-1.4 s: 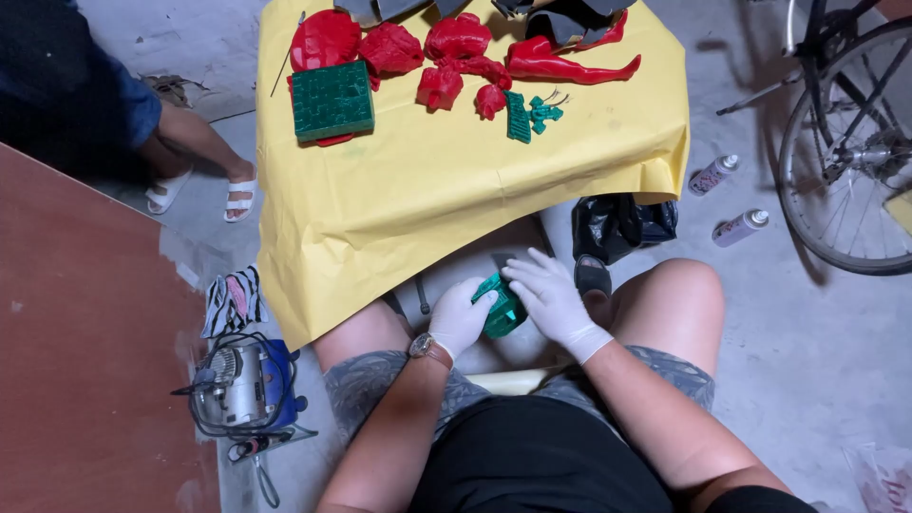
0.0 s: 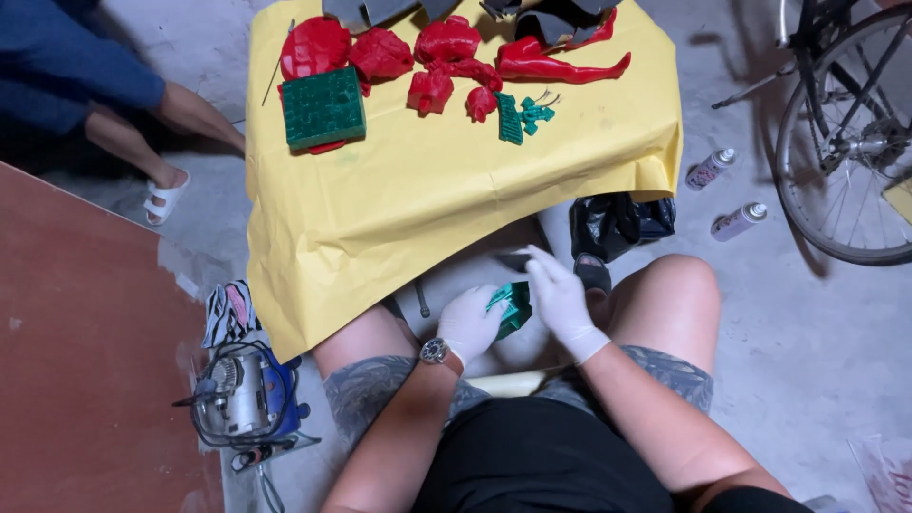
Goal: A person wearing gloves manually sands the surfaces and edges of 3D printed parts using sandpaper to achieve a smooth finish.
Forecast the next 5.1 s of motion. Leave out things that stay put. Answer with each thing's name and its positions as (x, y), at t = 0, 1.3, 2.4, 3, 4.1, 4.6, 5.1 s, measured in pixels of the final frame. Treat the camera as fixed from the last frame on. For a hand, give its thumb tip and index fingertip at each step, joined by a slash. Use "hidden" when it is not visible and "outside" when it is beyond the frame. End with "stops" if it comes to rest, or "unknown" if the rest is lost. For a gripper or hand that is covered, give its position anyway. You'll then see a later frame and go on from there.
folded dark gray sandpaper: (513, 261) (515, 277) (510, 271) (509, 272) (505, 268) (511, 267) (514, 280)
right hand: (533, 261)/(525, 250) (533, 272)/(523, 262) (528, 283)/(521, 269) (529, 283)/(519, 270) (521, 292)/(507, 272) (529, 287)/(513, 269) (532, 284)/(514, 277)

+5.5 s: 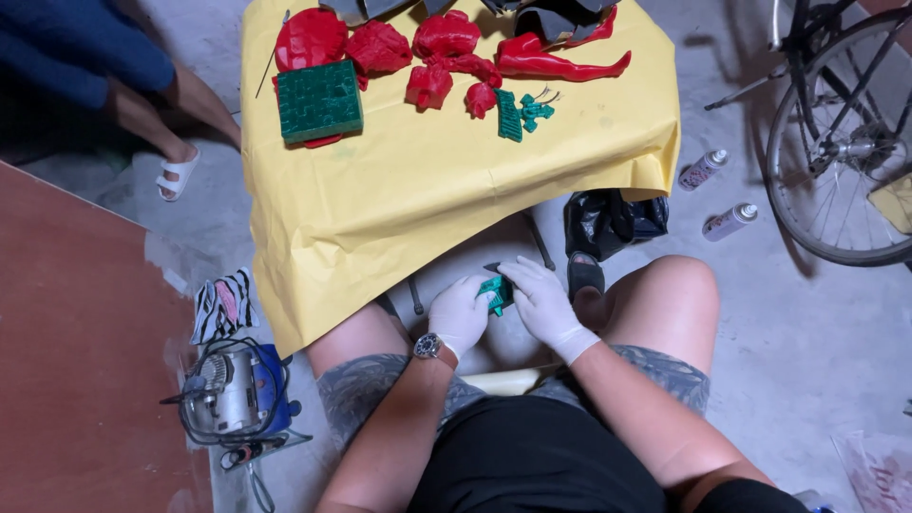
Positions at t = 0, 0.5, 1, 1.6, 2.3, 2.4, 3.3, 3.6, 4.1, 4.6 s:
green octagonal 3D printed base: (497, 295) (501, 293) (492, 291) (491, 301) (492, 301) (492, 301) (498, 278) (500, 286) (499, 280) (496, 277)
folded dark gray sandpaper: (494, 268) (520, 261) (495, 255) (494, 264) (494, 260) (494, 260) (540, 239) (509, 247) (515, 242) (507, 234)
left hand: (491, 291)/(493, 281) (492, 284)/(486, 276) (495, 286)/(489, 279) (493, 283)/(490, 281) (485, 284)/(486, 292) (486, 282)/(488, 290) (478, 271)/(480, 261) stops
right hand: (520, 287)/(498, 271) (528, 270)/(512, 252) (510, 279)/(496, 262) (509, 282)/(493, 267) (511, 283)/(495, 265) (510, 283)/(495, 264) (555, 246)/(547, 228) (528, 264)/(513, 245) stops

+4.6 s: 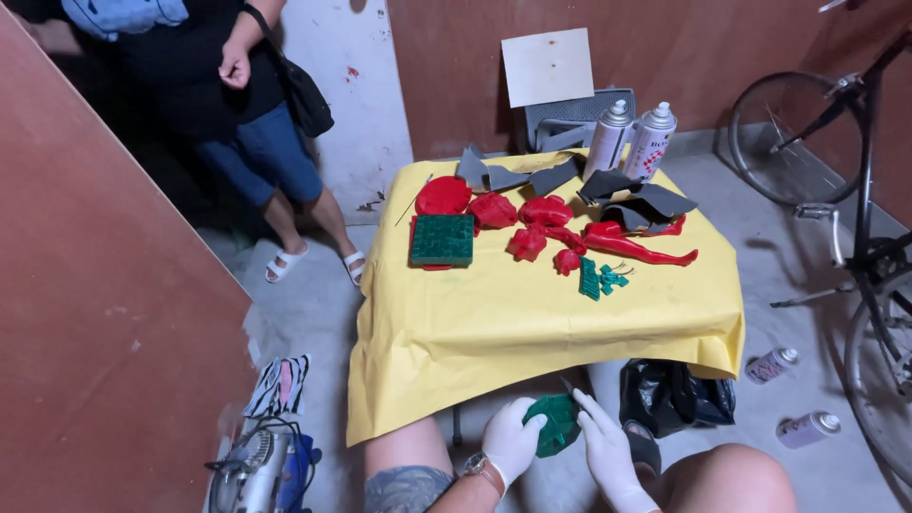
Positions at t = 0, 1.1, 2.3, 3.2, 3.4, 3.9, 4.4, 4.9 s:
green octagonal 3D printed base: (553, 425) (556, 425) (544, 373) (573, 396) (577, 396) (604, 430) (593, 426) (580, 424)
folded dark gray sandpaper: (569, 386) (576, 400) (604, 411) (631, 406) (664, 409) (644, 405) (628, 409) (601, 380)
left hand: (541, 417)/(543, 408) (546, 419)/(545, 408) (503, 376)/(500, 348) (537, 401)/(538, 375) (541, 395)/(547, 371) (582, 420)/(582, 391) (597, 455)/(588, 409) (583, 445)/(573, 401)
right hand: (584, 416)/(577, 392) (587, 419)/(580, 398) (613, 414)/(604, 396) (647, 417)/(641, 394) (684, 435)/(684, 408) (660, 431)/(660, 403) (638, 428)/(630, 395) (618, 420)/(606, 390)

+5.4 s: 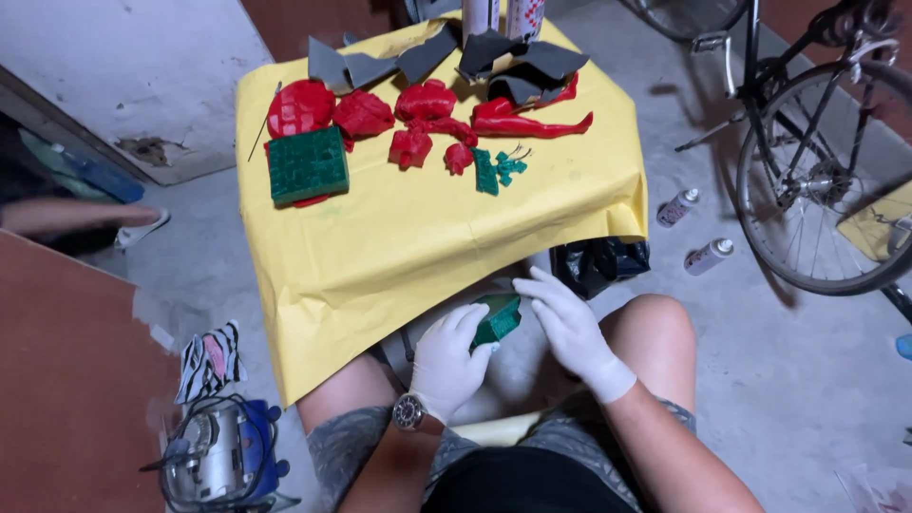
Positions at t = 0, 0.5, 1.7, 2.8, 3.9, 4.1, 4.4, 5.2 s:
green octagonal 3D printed base: (494, 319) (487, 314) (495, 315) (496, 322) (500, 339) (492, 341) (493, 337) (494, 345)
folded dark gray sandpaper: (522, 274) hidden (538, 284) (512, 291) (498, 285) (508, 292) (505, 291) (499, 294)
left hand: (498, 344)/(488, 307) (497, 341)/(493, 306) (496, 338)/(483, 304) (498, 343)/(485, 306) (486, 330)/(481, 301) (474, 324)/(472, 299) stops
right hand: (539, 299)/(518, 287) (529, 313)/(504, 307) (554, 294)/(538, 271) (537, 297)/(521, 284) (521, 297)/(502, 278) (528, 298)/(509, 279) (526, 307)/(513, 286) (522, 312)/(510, 289)

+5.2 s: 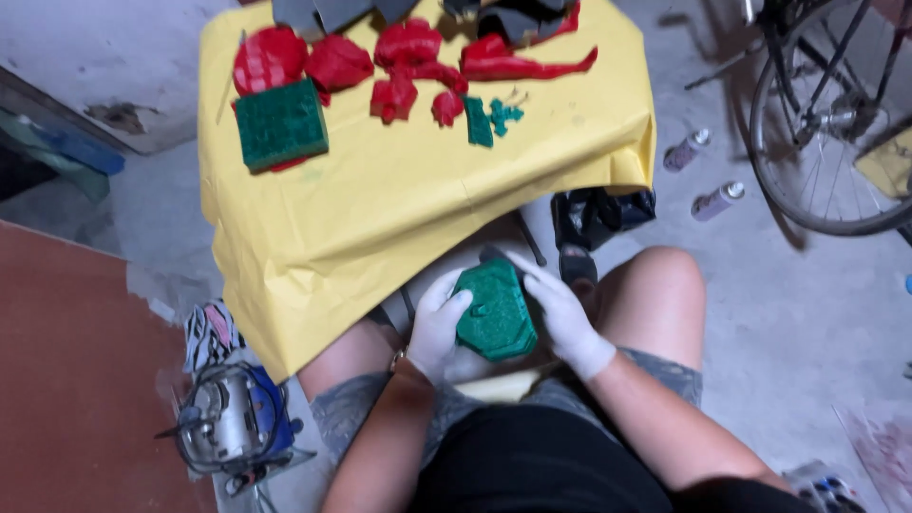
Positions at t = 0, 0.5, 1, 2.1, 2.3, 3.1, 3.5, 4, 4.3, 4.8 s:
green octagonal 3D printed base: (493, 309) (491, 315) (471, 296) (447, 289) (447, 300) (458, 306) (458, 323) (462, 328) (470, 331) (476, 305)
folded dark gray sandpaper: (496, 256) (495, 259) hidden (486, 286) (527, 268) hidden hidden (504, 265) (520, 261) (488, 243)
left hand: (470, 290)/(471, 267) (475, 295)/(474, 270) (448, 280)/(444, 254) (421, 260)/(434, 247) (425, 267)/(438, 275) (443, 280)/(450, 290) (453, 266)/(453, 288) (444, 291)/(467, 270) (452, 289)/(475, 267) (460, 266)/(487, 272)
right hand: (521, 275)/(507, 251) (515, 281)/(496, 257) (516, 294)/(496, 272) (516, 338)/(486, 310) (551, 290)/(522, 258) (499, 303)/(467, 285) (514, 310)/(486, 284) (534, 287)/(505, 256) (542, 277)/(517, 245) (508, 284)/(497, 246)

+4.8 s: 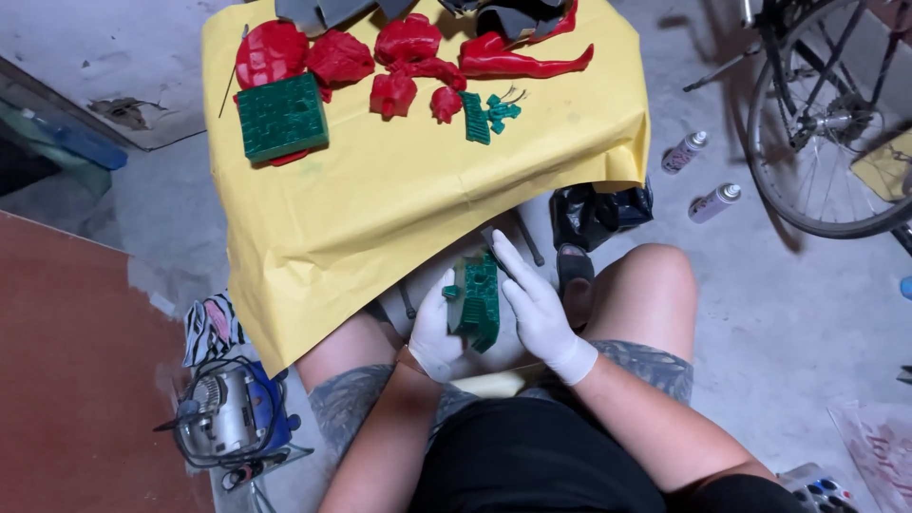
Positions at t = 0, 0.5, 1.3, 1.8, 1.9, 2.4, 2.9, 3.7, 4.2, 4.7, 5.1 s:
folded dark gray sandpaper: (489, 238) (477, 241) hidden hidden hidden hidden hidden (503, 257) hidden hidden hidden
left hand: (461, 261)/(487, 267) (452, 265)/(482, 266) (446, 267)/(466, 272) (449, 270)/(473, 272) (454, 267)/(477, 270) (453, 263)/(472, 270) (462, 267)/(476, 273) (459, 267)/(476, 268) (454, 269)/(464, 271) stops
right hand: (507, 278)/(497, 241) (493, 280)/(480, 249) (470, 291)/(449, 275) (472, 289)/(447, 275) (480, 276)/(457, 260) (478, 278)/(459, 264) (486, 275)/(468, 258) (510, 258)/(499, 246) (504, 271)/(489, 253) (508, 273)/(493, 252) (509, 268)/(496, 245)

